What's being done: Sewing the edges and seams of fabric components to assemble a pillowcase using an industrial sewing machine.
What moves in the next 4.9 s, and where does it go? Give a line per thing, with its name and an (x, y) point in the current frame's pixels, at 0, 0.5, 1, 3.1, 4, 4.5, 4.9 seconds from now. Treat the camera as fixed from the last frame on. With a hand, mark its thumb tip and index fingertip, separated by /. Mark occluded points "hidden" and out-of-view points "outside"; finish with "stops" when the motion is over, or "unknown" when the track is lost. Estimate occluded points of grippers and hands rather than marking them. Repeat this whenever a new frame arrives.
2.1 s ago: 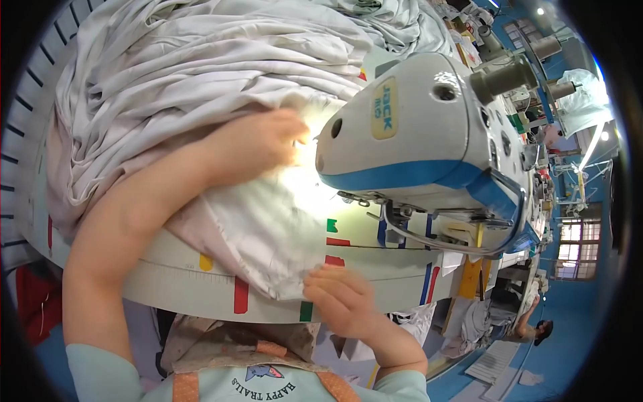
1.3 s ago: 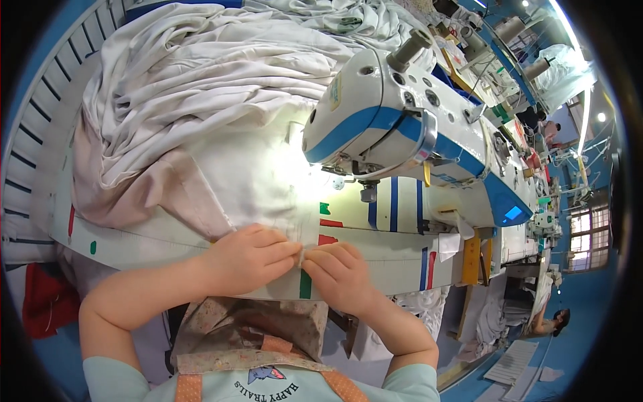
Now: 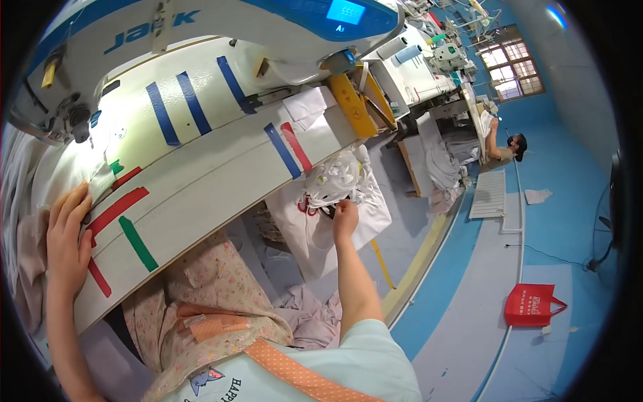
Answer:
white and pale pink fabric cover: (40, 206) (37, 203) (25, 203) hidden hidden hidden hidden
narrow white strip: hidden (340, 189) (393, 181) (163, 288) (104, 178) (64, 181) (64, 179)
left hand: (78, 231)/(84, 199) (76, 234)/(82, 202) (79, 237)/(83, 208) (126, 304)/(129, 303) (101, 214)/(101, 197) stops
right hand: (339, 204)/(341, 202) (334, 196)/(333, 196) (393, 189)/(390, 188) (196, 290)/(176, 265) (122, 165)/(122, 161) (123, 164)/(134, 156) (121, 157)/(130, 151)

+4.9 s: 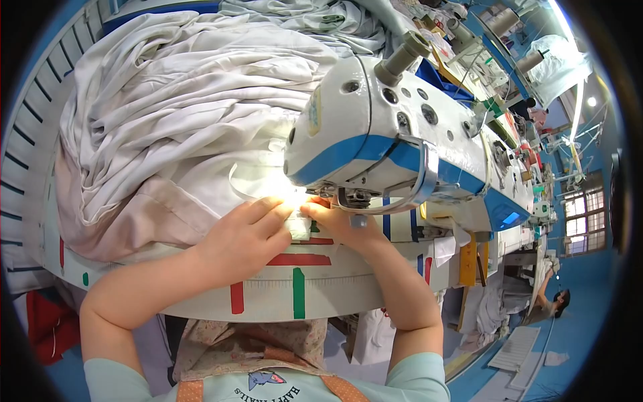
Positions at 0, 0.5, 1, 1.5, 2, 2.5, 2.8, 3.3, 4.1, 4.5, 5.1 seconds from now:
white and pale pink fabric cover: (186, 131) (187, 131) (193, 128) (191, 130) (186, 127) (192, 120) (192, 121) (192, 123) (190, 125) (182, 120) (144, 133)
narrow white strip: (235, 181) (235, 182) (233, 183) (233, 182) (234, 183) (233, 182) (230, 181) (222, 178) (223, 180) hidden hidden
left hand: (272, 245)/(282, 232) (273, 248)/(278, 237) (270, 247)/(277, 235) (270, 246)/(276, 235) (268, 241)/(286, 222) (267, 233)/(288, 208) (265, 230)/(287, 206) (263, 219)/(284, 201) (269, 217)/(275, 203) (240, 214)/(251, 200) (184, 216)/(188, 190)
right hand: (305, 209)/(311, 206) (347, 234)/(346, 211) (316, 244)/(327, 211) (317, 244)/(329, 210) (301, 255)/(304, 213) (302, 248)/(303, 210) (303, 246)/(306, 210) (328, 215)/(339, 188) (322, 212)/(330, 184) (320, 216)/(337, 190) (300, 234)/(303, 213)

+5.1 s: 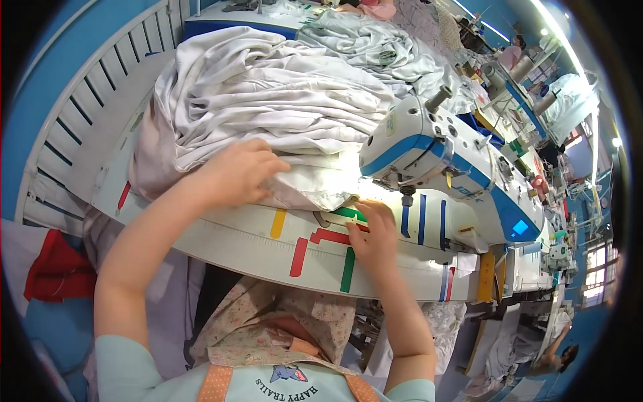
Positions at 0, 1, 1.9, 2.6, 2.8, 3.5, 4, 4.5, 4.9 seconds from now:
white and pale pink fabric cover: (256, 116) (270, 152) (282, 160) (279, 159) (281, 154) (275, 160) (278, 165) stops
left hand: (266, 188)/(277, 168) (296, 322)/(293, 312) (288, 240)/(295, 225) (322, 246)/(347, 234) (321, 229)/(346, 222) (305, 303)/(308, 298) (288, 292)/(282, 277) (284, 306)/(291, 295) (299, 321)/(300, 315)
right hand: (353, 224)/(360, 205) (293, 309)/(299, 289) (340, 307)/(336, 300) (346, 305)/(344, 297) (349, 292)/(346, 281) (338, 289)/(336, 279) (342, 285)/(346, 279) (334, 287)/(335, 281) (332, 293)/(330, 286)

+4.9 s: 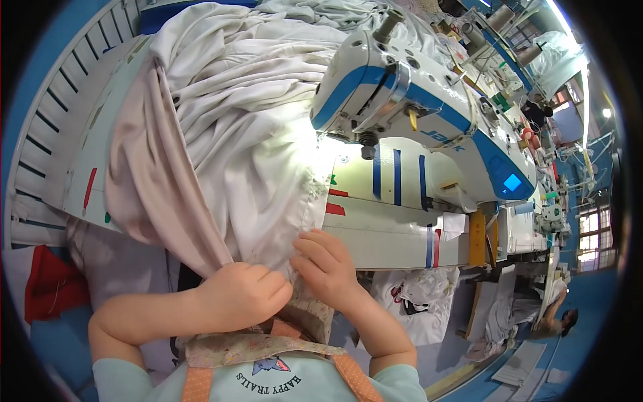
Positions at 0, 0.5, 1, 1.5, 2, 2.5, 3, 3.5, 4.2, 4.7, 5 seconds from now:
white and pale pink fabric cover: (229, 136) (233, 122) (231, 111) (232, 115) (231, 119) (236, 110) (234, 111) (238, 106) (236, 97) stops
left hand: (269, 300)/(269, 293) (282, 235)/(303, 217) (286, 195)/(310, 185) (258, 271)/(253, 262) (275, 227)/(295, 212) (288, 214)/(313, 195) (287, 236)/(302, 211) (289, 219)/(310, 194) (292, 198)/(311, 174) (297, 183)/(313, 163) (297, 181)/(313, 162)
right hand: (304, 266)/(299, 258) (317, 263)/(313, 259) (318, 233)/(310, 222) (313, 235)/(310, 226) (314, 256)/(311, 246) (322, 240)/(320, 229) (328, 238)/(324, 225) (327, 229)/(323, 214) (336, 207)/(325, 193) (344, 206)/(333, 191) (341, 199)/(331, 186)

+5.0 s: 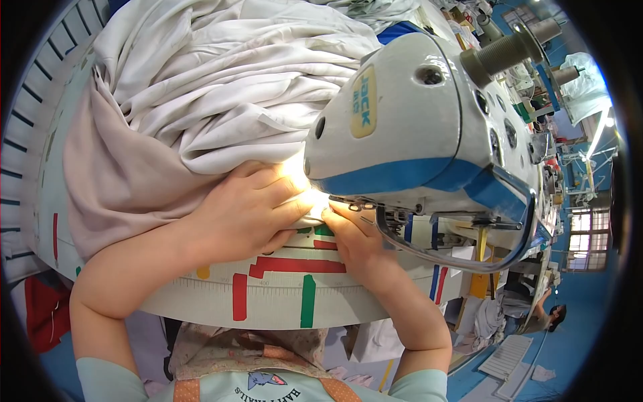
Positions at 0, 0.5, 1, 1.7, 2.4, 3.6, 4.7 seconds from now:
white and pale pink fabric cover: (199, 111) (201, 114) (205, 98) (203, 97) (201, 98) (202, 88) (188, 105)
left hand: (287, 229)/(308, 205) (285, 242)/(304, 223) (264, 211)/(274, 195) (271, 208)/(288, 199) (275, 212)/(298, 204) (277, 177)/(293, 176) (287, 174)/(290, 177)
right hand: (340, 235)/(329, 222) (358, 191)/(362, 188) (348, 210)/(354, 205) (333, 225)/(331, 210) (339, 218)/(331, 202) (347, 200)/(350, 179) (371, 184)/(372, 177)

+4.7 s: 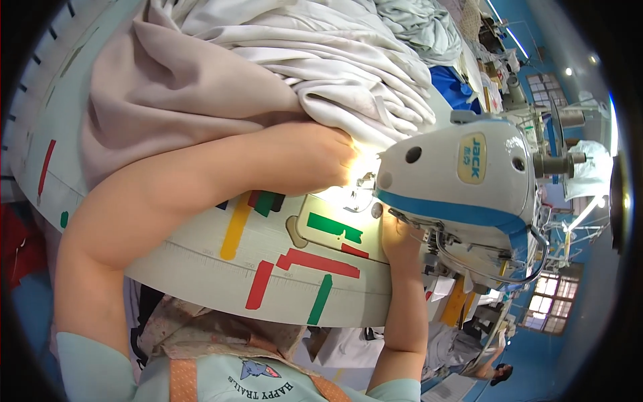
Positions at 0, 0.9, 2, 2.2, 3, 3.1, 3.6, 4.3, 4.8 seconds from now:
white and pale pink fabric cover: (251, 70) (212, 41) (175, 328) (202, 309) hidden hidden hidden hidden hidden
pale lavender fabric sheet: hidden (58, 360) (58, 360) (58, 360) (58, 360) (58, 360) (41, 305) hidden (55, 301)
left hand: (330, 174)/(330, 177) (143, 108)/(132, 102) (198, 323)/(202, 289) (194, 322)/(200, 296) (137, 266)/(138, 262) (127, 266)/(121, 258) (122, 279)/(119, 272) (85, 324)/(88, 323) (87, 375)/(88, 375)
right hand: (389, 203)/(391, 197) (281, 141)/(319, 107) (165, 335)/(150, 314) (214, 336)/(208, 315) (304, 353)/(306, 349) (301, 356)/(303, 352) (283, 331)/(280, 325) (107, 261)/(89, 245) (134, 362)/(129, 357)

